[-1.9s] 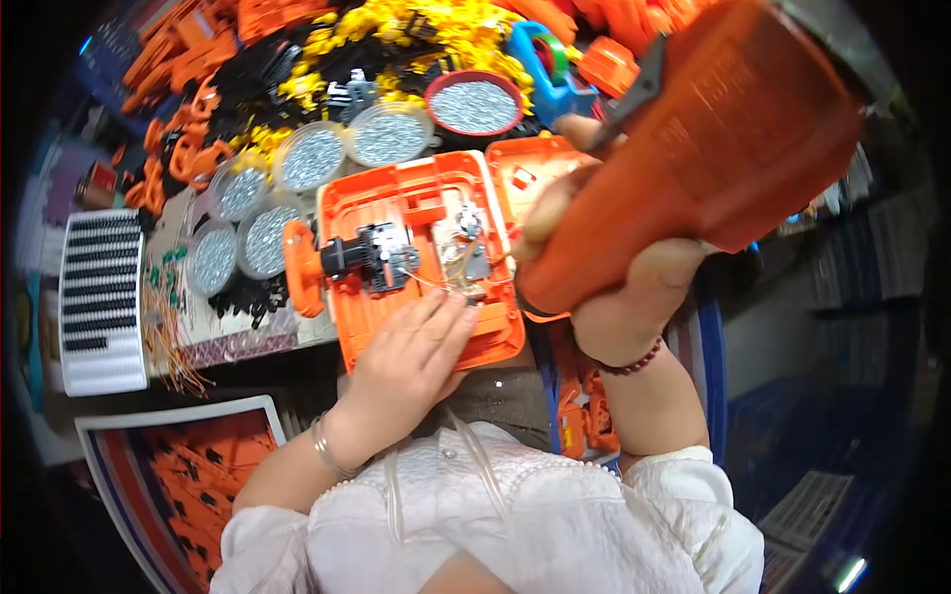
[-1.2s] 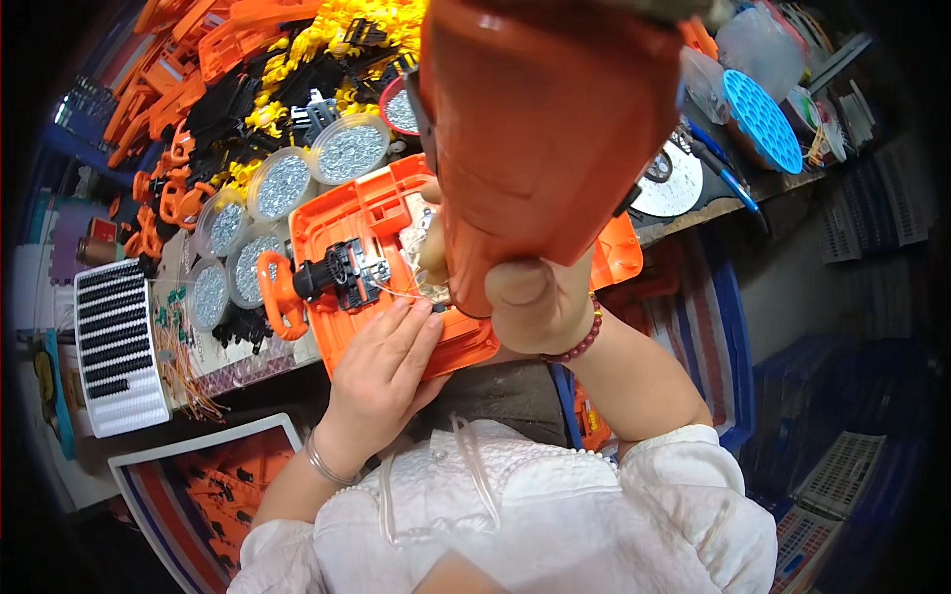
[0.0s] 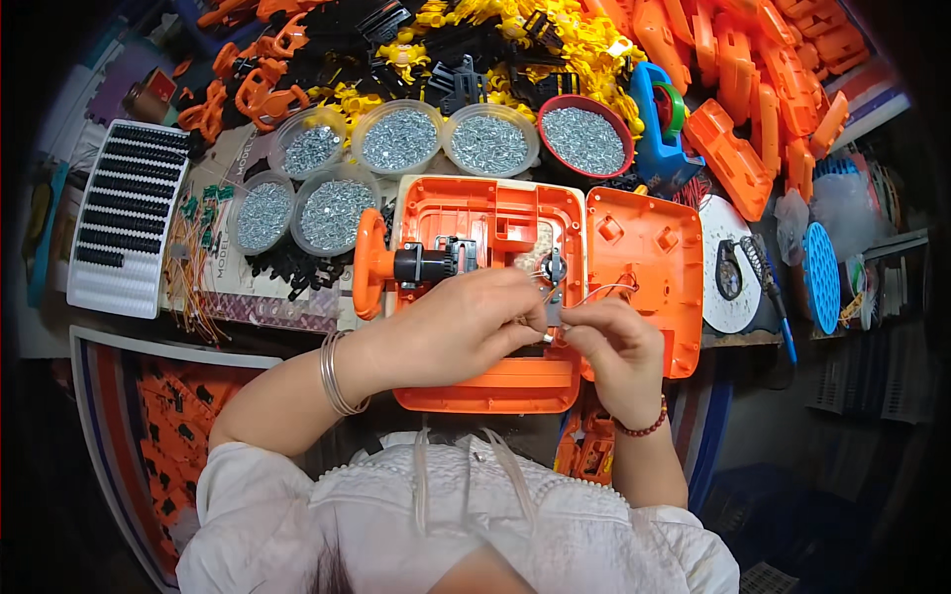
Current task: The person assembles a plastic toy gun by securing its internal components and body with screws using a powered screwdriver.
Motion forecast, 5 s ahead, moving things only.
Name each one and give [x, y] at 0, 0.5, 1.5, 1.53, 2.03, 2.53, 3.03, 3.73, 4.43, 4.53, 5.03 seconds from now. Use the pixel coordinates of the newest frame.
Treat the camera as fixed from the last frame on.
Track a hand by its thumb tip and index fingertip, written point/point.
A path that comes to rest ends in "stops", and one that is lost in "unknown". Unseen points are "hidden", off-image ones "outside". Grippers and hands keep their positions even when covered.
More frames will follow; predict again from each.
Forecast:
orange toy cover shell: [645, 279] [645, 279] [645, 279] [645, 279] [645, 279] [645, 279] [645, 279] [645, 279] [645, 279] [645, 279] [676, 321]
thin wires with small white switch: [547, 336] [560, 333] [545, 303] [543, 300] [551, 287] [541, 283] [543, 284] [536, 293] [542, 300] [553, 298] [541, 309]
left hand: [534, 335]/[537, 327] [539, 339]/[540, 329] [511, 303]/[533, 272] [521, 296]/[537, 263] [530, 313]/[524, 299] [519, 312]/[514, 303] [530, 294]/[526, 289] [527, 314]/[533, 277] [525, 297]/[534, 292] [532, 304]/[536, 300] [658, 301]/[709, 254]
right hand: [565, 335]/[566, 312] [571, 336]/[572, 326] [560, 305]/[558, 290] [559, 303]/[558, 288] [687, 151]/[683, 154] [689, 181]/[696, 190] [572, 279]/[572, 270] [551, 295]/[551, 293] [554, 310]/[562, 297] [563, 310]/[573, 292] [697, 341]/[736, 333]

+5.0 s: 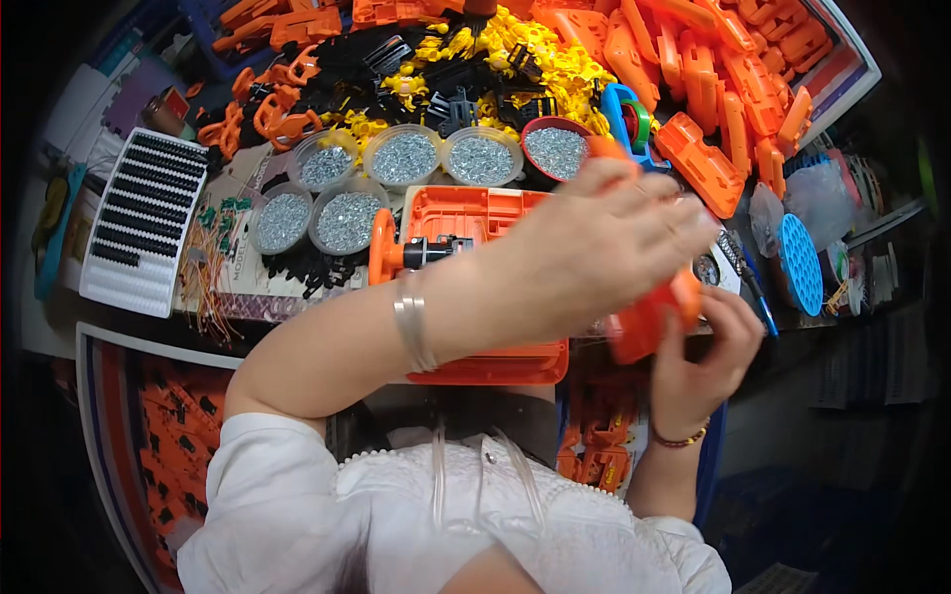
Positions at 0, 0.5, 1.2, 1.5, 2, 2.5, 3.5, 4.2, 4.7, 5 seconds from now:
orange toy cover shell: [651, 290] [569, 175] [555, 208] stops
thin wires with small white switch: [536, 291] [525, 301] [525, 301] [525, 301] [535, 296] [554, 286] [519, 304] [530, 295] [539, 288] [532, 298]
small black plastic bracket: hidden hidden hidden hidden hidden [560, 284] [550, 309] [558, 275] [564, 251] [549, 255]
left hand: [634, 274]/[670, 227] [461, 206]/[434, 175] [489, 265]/[474, 234] [318, 298]/[303, 293] [507, 311]/[514, 273] [550, 321]/[549, 271] [357, 276]/[352, 271] [517, 326]/[534, 278] [527, 292]/[525, 249] [498, 261]/[489, 240]
right hand: [677, 317]/[710, 303] [635, 259]/[648, 225] [645, 319]/[611, 293] [668, 314]/[660, 303] [593, 319]/[556, 302] [570, 305]/[562, 274] [543, 316]/[547, 306] [538, 321]/[538, 304] [573, 264]/[575, 259] [563, 254]/[571, 252]

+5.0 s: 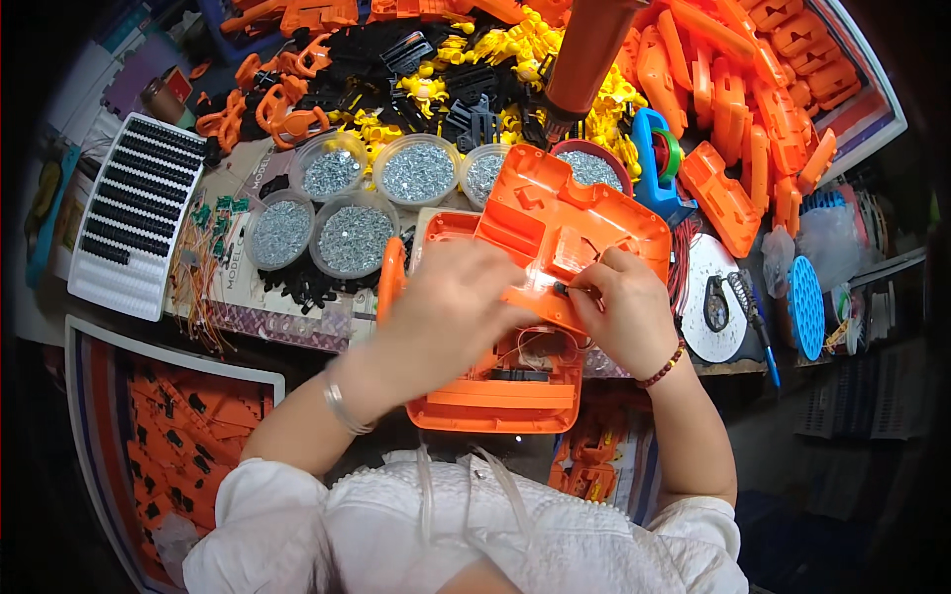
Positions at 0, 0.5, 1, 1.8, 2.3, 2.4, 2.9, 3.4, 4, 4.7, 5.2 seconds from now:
orange powered screwdriver: [591, 53] [591, 53] [649, 19] [758, 255] [745, 246] [748, 244] [743, 244] [731, 240] [708, 217] [748, 272] [716, 203]
left hand: [514, 305]/[506, 282] [290, 236]/[286, 237] [288, 241]/[281, 240] [552, 330]/[572, 303] [563, 288]/[556, 289] [565, 288]/[558, 289] [563, 289]/[556, 293] [520, 252]/[519, 240] [299, 229]/[295, 231] [540, 342]/[542, 320] [518, 318]/[520, 313]
right hand: [578, 292]/[585, 290] [572, 293]/[583, 277] [610, 19]/[610, 5] [842, 347]/[727, 146] [776, 290]/[707, 176] [773, 293]/[701, 185] [759, 283]/[701, 175] [755, 282]/[706, 173] [769, 268]/[693, 147] [842, 365]/[724, 155] [736, 259]/[662, 158]

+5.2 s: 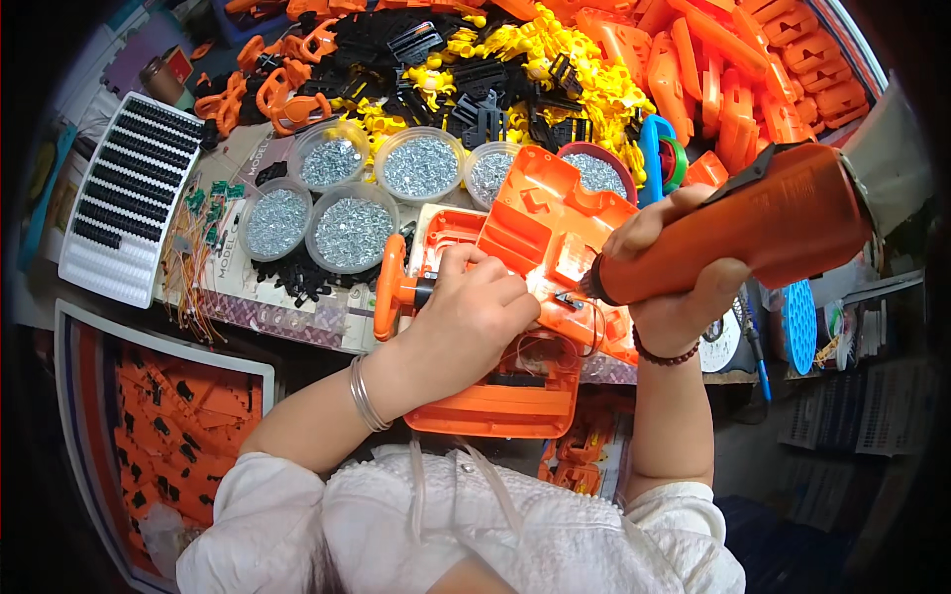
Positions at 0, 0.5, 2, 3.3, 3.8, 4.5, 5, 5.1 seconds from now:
orange powered screwdriver: [736, 230] [729, 137] [582, 32] stops
orange toy body with T-handle: [498, 353] [498, 353] [498, 353] [401, 296] stops
orange toy cover shell: [565, 238] [568, 259] [662, 281] [512, 320] [497, 322] stops
thin wires with small white switch: [542, 350] [542, 350] [596, 327] hidden hidden hidden hidden hidden
left hand: [517, 323]/[519, 318] [355, 202]/[361, 181] [585, 339]/[567, 307] [473, 207]/[464, 203] [442, 208]/[440, 205] [364, 245]/[357, 239] [443, 206]/[440, 194] [448, 207]/[444, 189]
right hand: [745, 282]/[675, 173] [738, 186]/[696, 116] [586, 413]/[643, 360] [538, 428]/[560, 381] [530, 423]/[540, 370] [602, 210]/[608, 208] [600, 243]/[600, 229] [601, 244]/[601, 231]

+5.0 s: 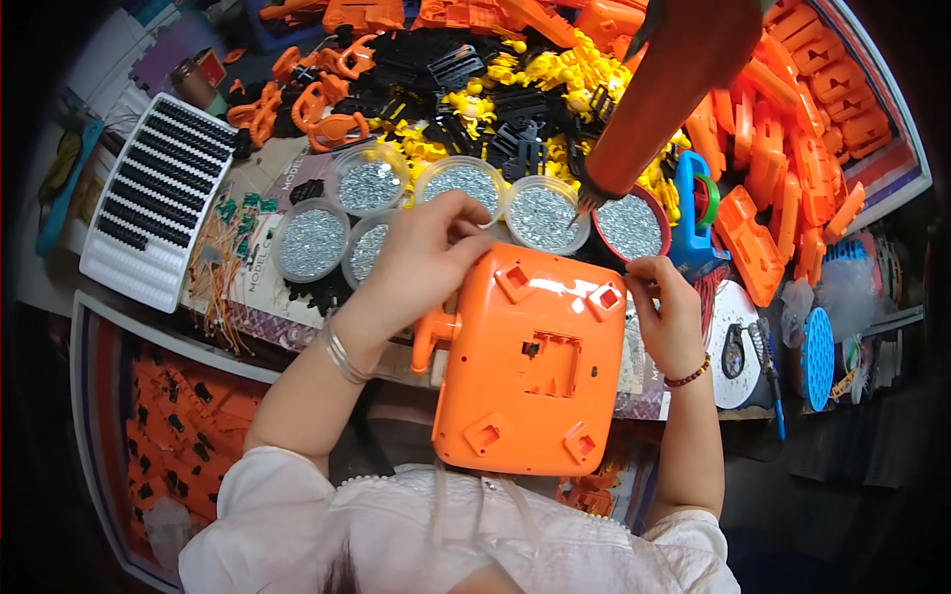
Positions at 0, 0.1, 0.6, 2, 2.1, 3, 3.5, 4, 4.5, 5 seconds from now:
left hand: [485, 239]/[481, 226] [490, 240]/[486, 222] [481, 237]/[480, 219] [320, 258]/[317, 250] [337, 261]/[337, 252] [387, 267]/[387, 259] [390, 252]/[387, 249] [383, 245]/[389, 236] [382, 277]/[379, 272] [469, 355]/[455, 346]
right hand: [634, 282]/[636, 268] [635, 283]/[636, 270] [629, 236]/[633, 228] [622, 273]/[617, 274] [623, 273]/[617, 273] [565, 261]/[564, 255] [635, 227]/[641, 228] [623, 359]/[636, 349] [615, 378]/[625, 359] [640, 251]/[639, 244]

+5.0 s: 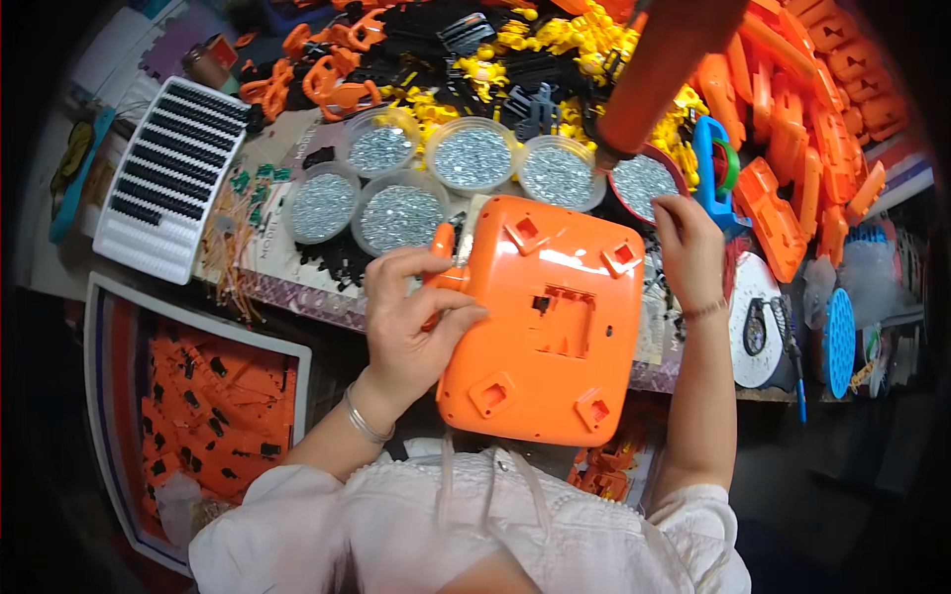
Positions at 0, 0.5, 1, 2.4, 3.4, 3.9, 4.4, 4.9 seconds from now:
orange powered screwdriver: [664, 71] [664, 71] [664, 71] [664, 71] [647, 85] [815, 348] [746, 512] [840, 333]
orange toy body with T-handle: [449, 273] [449, 273] [449, 273] [449, 273] [449, 273] [449, 273] [449, 273] [432, 321]
left hand: [477, 315]/[462, 305] [418, 215]/[410, 218] [393, 228]/[382, 226] [418, 260]/[415, 258] [538, 442]/[532, 433] [566, 430]/[609, 393] [569, 429]/[608, 387] [536, 261]/[523, 194]
right hand: [657, 215]/[656, 208] [648, 190]/[654, 190] [642, 376]/[651, 365] [602, 438]/[620, 406] [638, 45]/[680, 28] [833, 350]/[792, 219] [672, 512]/[725, 415] [778, 329]/[800, 254]

